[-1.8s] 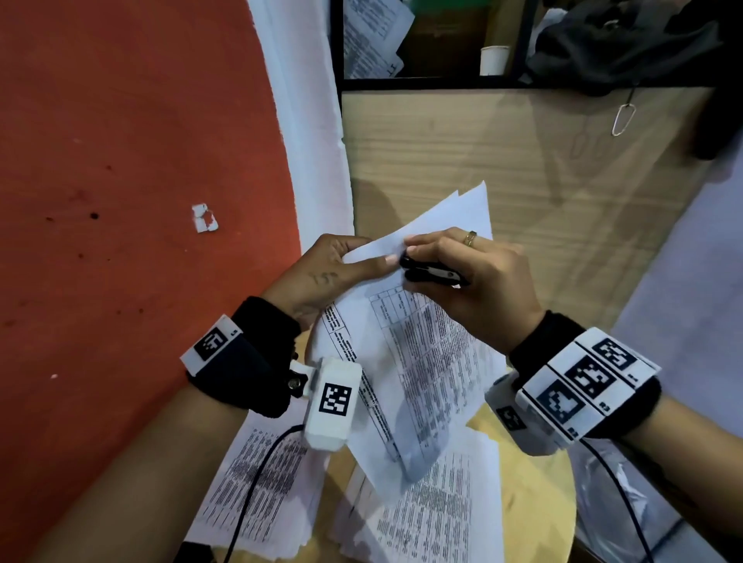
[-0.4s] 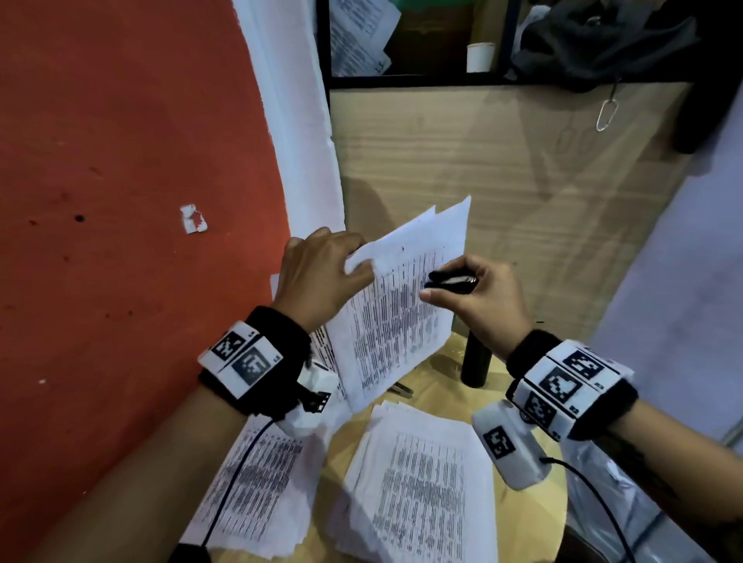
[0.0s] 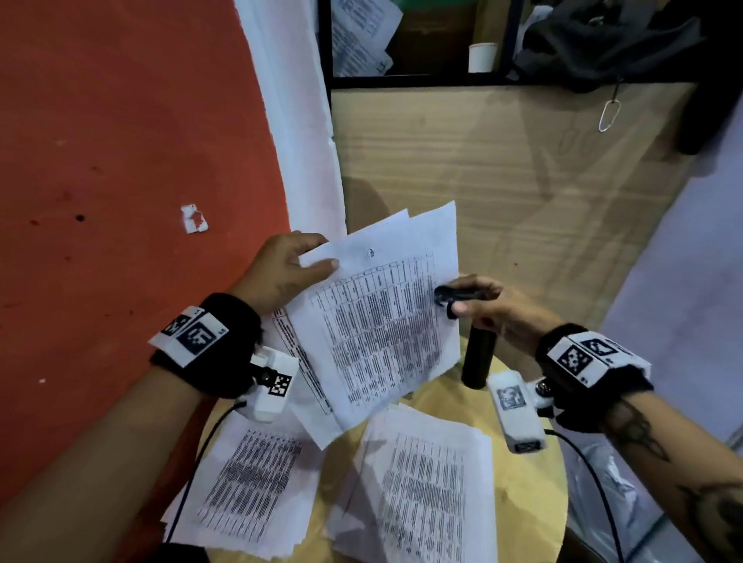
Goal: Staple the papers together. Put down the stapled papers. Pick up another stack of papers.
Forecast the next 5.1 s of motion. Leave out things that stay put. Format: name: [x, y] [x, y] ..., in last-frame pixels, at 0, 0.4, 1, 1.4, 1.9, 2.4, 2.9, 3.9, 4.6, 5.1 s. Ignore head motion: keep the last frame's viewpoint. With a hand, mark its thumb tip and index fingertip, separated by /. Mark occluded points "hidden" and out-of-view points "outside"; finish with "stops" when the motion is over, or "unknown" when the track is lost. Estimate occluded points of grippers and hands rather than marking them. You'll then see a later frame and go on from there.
black staple remover: [460, 297] [444, 306] [458, 278] [443, 380] [440, 481] [446, 494] [447, 496] [453, 346] [474, 290] [502, 274]
set of printed sheets: [374, 323] [378, 334] [391, 302] [289, 358] [270, 450] [256, 477] stops
set of printed sheets: [420, 497] [420, 497] [420, 497] [420, 497] [420, 497] [420, 497] [427, 491] [414, 395] [418, 335] [412, 341]
left hand: [343, 256]/[337, 261] [337, 267]/[342, 264] [336, 307]/[320, 293] [244, 339]/[231, 328] [233, 426]/[218, 407] [396, 445]/[373, 425] [401, 445]/[378, 444] [376, 365]/[378, 359] [387, 290]/[349, 234] [359, 261]/[361, 235]
right hand: [446, 316]/[448, 287] [451, 328]/[429, 299] [456, 297]/[451, 268] [433, 377]/[435, 379] [425, 482]/[432, 497] [439, 479]/[437, 496] [436, 478]/[432, 496] [443, 364]/[436, 342] [467, 330]/[442, 293] [491, 307]/[467, 265]

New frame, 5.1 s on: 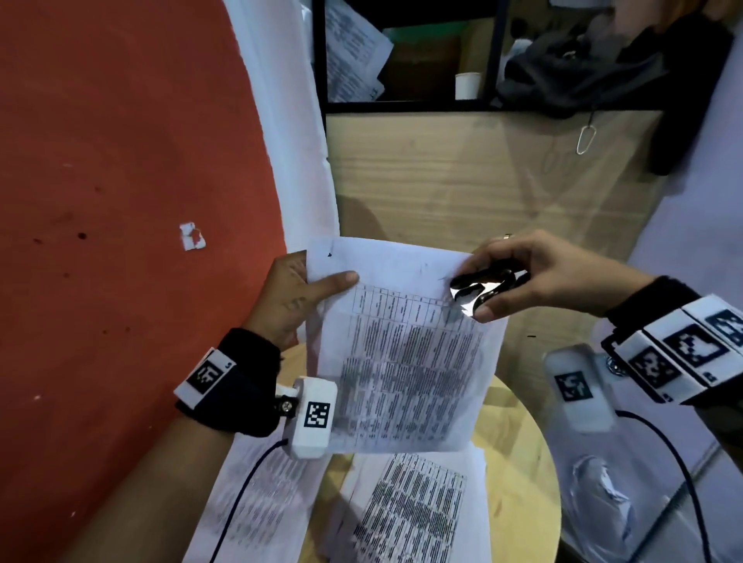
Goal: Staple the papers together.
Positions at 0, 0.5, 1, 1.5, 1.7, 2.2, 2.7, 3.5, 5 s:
black staple remover: [483, 287] [471, 286] [463, 283] [466, 260] [441, 274] [431, 281] [432, 277] [431, 264] [435, 311]
set of printed sheets: [401, 348] [406, 355] [409, 361] [405, 383] [402, 382] [399, 384] [413, 392] [412, 353] [379, 333]
left hand: [352, 276]/[354, 251] [414, 292]/[380, 286] [418, 283]/[401, 291] [417, 279]/[393, 285] [416, 279]/[396, 281] [417, 284]/[406, 281] [413, 287]/[411, 286] [406, 267]/[393, 273] [389, 272]/[374, 279]
right hand: [472, 316]/[452, 279] [457, 325]/[430, 280] [443, 325]/[431, 269] [433, 290]/[440, 240] [431, 288]/[418, 252] [430, 287]/[422, 268] [414, 288]/[419, 269] [402, 280]/[415, 256] [413, 329]/[420, 301]

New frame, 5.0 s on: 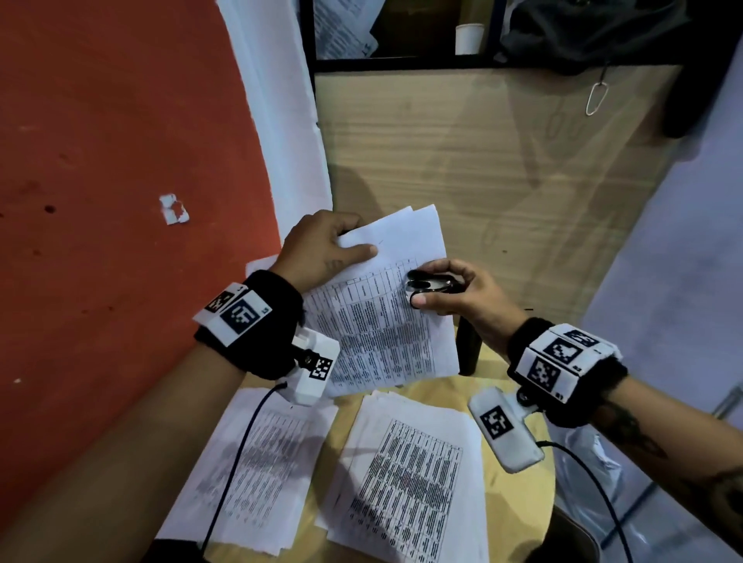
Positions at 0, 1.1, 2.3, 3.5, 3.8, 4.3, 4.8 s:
black staple remover: [434, 286] [417, 254] [441, 246] [386, 264] [391, 271] [436, 261] [435, 281]
set of printed sheets: [374, 311] [355, 383] [396, 369] [379, 365] [381, 366] [391, 328] [357, 334]
left hand: [384, 244]/[368, 252] [403, 251]/[388, 252] [394, 253]/[388, 260] [383, 235]/[366, 259] [391, 247]/[379, 265] [372, 238]/[362, 255] [356, 255]/[354, 270]
right hand: [411, 306]/[418, 276] [404, 265]/[399, 233] [401, 253]/[418, 195] [367, 269]/[374, 220] [370, 268]/[380, 232] [417, 278]/[424, 250] [404, 293]/[427, 275]

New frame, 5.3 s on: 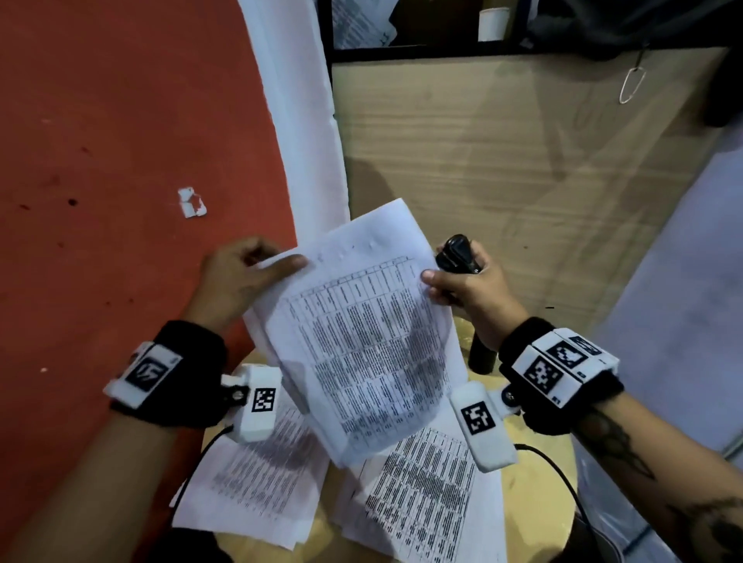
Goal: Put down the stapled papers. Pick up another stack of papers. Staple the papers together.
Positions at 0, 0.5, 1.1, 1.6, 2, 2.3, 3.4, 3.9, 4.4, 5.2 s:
black staple remover: [457, 257] [437, 365] [473, 482] [471, 478] [467, 480] [467, 479] [482, 373] [496, 343] [516, 341] [437, 334]
set of printed sheets: [358, 337] [298, 394] [291, 427] [264, 530] stops
set of sheets with bold printed table: [424, 493] [424, 493] [424, 493] [424, 493] [430, 480] [429, 480] [412, 382] [415, 367] [417, 364] [382, 435]
left hand: [303, 255]/[288, 259] [259, 366]/[245, 347] [255, 406]/[222, 394] [393, 437]/[372, 430] [397, 426]/[379, 420] [394, 439]/[385, 437] [365, 376]/[365, 365] [369, 302]/[339, 268] [424, 327]/[395, 319] [426, 335]/[385, 332]
right hand: [422, 276]/[442, 253] [413, 361]/[428, 362] [453, 471]/[464, 483] [452, 469]/[464, 484] [451, 472]/[463, 481] [451, 471]/[462, 478] [488, 379]/[476, 359] [509, 365]/[484, 331] [527, 366]/[501, 323] [417, 366]/[418, 306]

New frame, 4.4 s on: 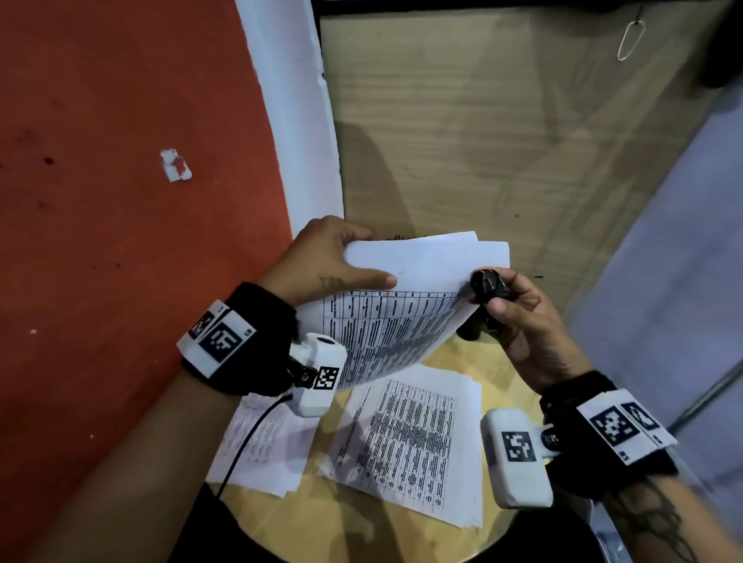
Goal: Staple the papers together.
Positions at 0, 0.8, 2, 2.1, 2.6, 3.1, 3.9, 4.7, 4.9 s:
black staple remover: [490, 291] [415, 287] [402, 281] [403, 281] [414, 277] [426, 265] [419, 289] [427, 278] [420, 285]
set of sheets with bold printed table: [389, 308] [351, 373] [359, 375] [360, 375] [375, 359] [391, 332] [344, 311] [350, 323] [354, 317]
left hand: [401, 279]/[375, 273] [401, 285]/[365, 285] [397, 282]/[376, 278] [393, 283]/[380, 278] [400, 285]/[395, 270] [402, 262]/[397, 250] [362, 252]/[354, 241] [357, 264]/[335, 270] [382, 265]/[372, 266]
right hand: [497, 312]/[477, 276] [394, 318]/[397, 259] [403, 283]/[400, 268] [402, 284]/[402, 272] [398, 285]/[403, 266] [399, 273]/[406, 251] [407, 299]/[415, 278] [401, 303]/[416, 268] [389, 308]/[411, 269]

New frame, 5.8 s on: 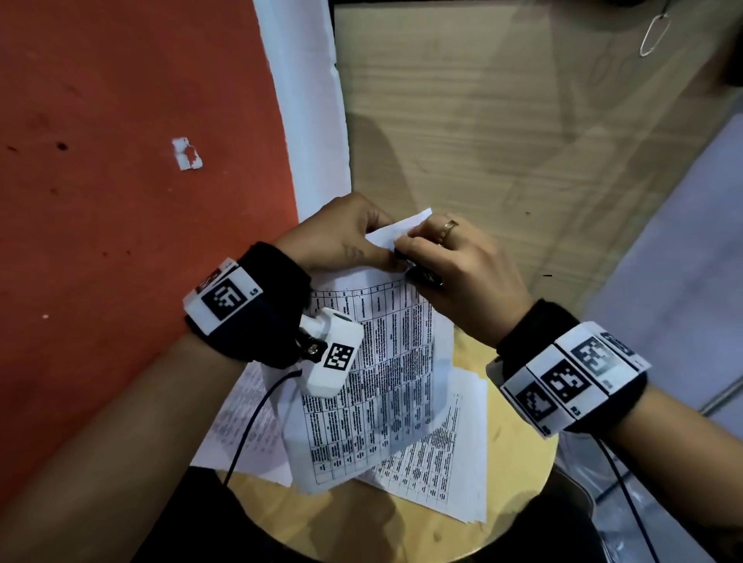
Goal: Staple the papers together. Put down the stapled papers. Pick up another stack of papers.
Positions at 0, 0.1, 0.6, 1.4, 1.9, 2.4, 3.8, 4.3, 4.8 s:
black staple remover: [419, 269] [418, 271] [412, 274] [418, 269] [431, 258] [442, 252] [442, 397] [455, 427] [456, 429]
set of sheets with bold printed table: [369, 360] [364, 360] [350, 383] [351, 371] [368, 361] [387, 364] [259, 392] [278, 410] [265, 397]
set of sheets with printed table and heading: [434, 459] [434, 459] [434, 459] [434, 459] [434, 459] [434, 459] [434, 459] [434, 459] [433, 363]
left hand: [405, 268]/[402, 264] [401, 273]/[400, 268] [403, 285]/[396, 274] [401, 283]/[405, 269] [405, 282]/[414, 265] [410, 256]/[417, 253] [300, 328]/[297, 321] [318, 339]/[332, 323] [403, 390]/[370, 378]
right hand: [416, 260]/[401, 253] [413, 258]/[403, 255] [415, 269]/[407, 262] [413, 272]/[418, 260] [410, 268]/[419, 252] [409, 261]/[424, 240] [421, 410]/[436, 398] [435, 427]/[451, 423] [439, 428]/[452, 424]

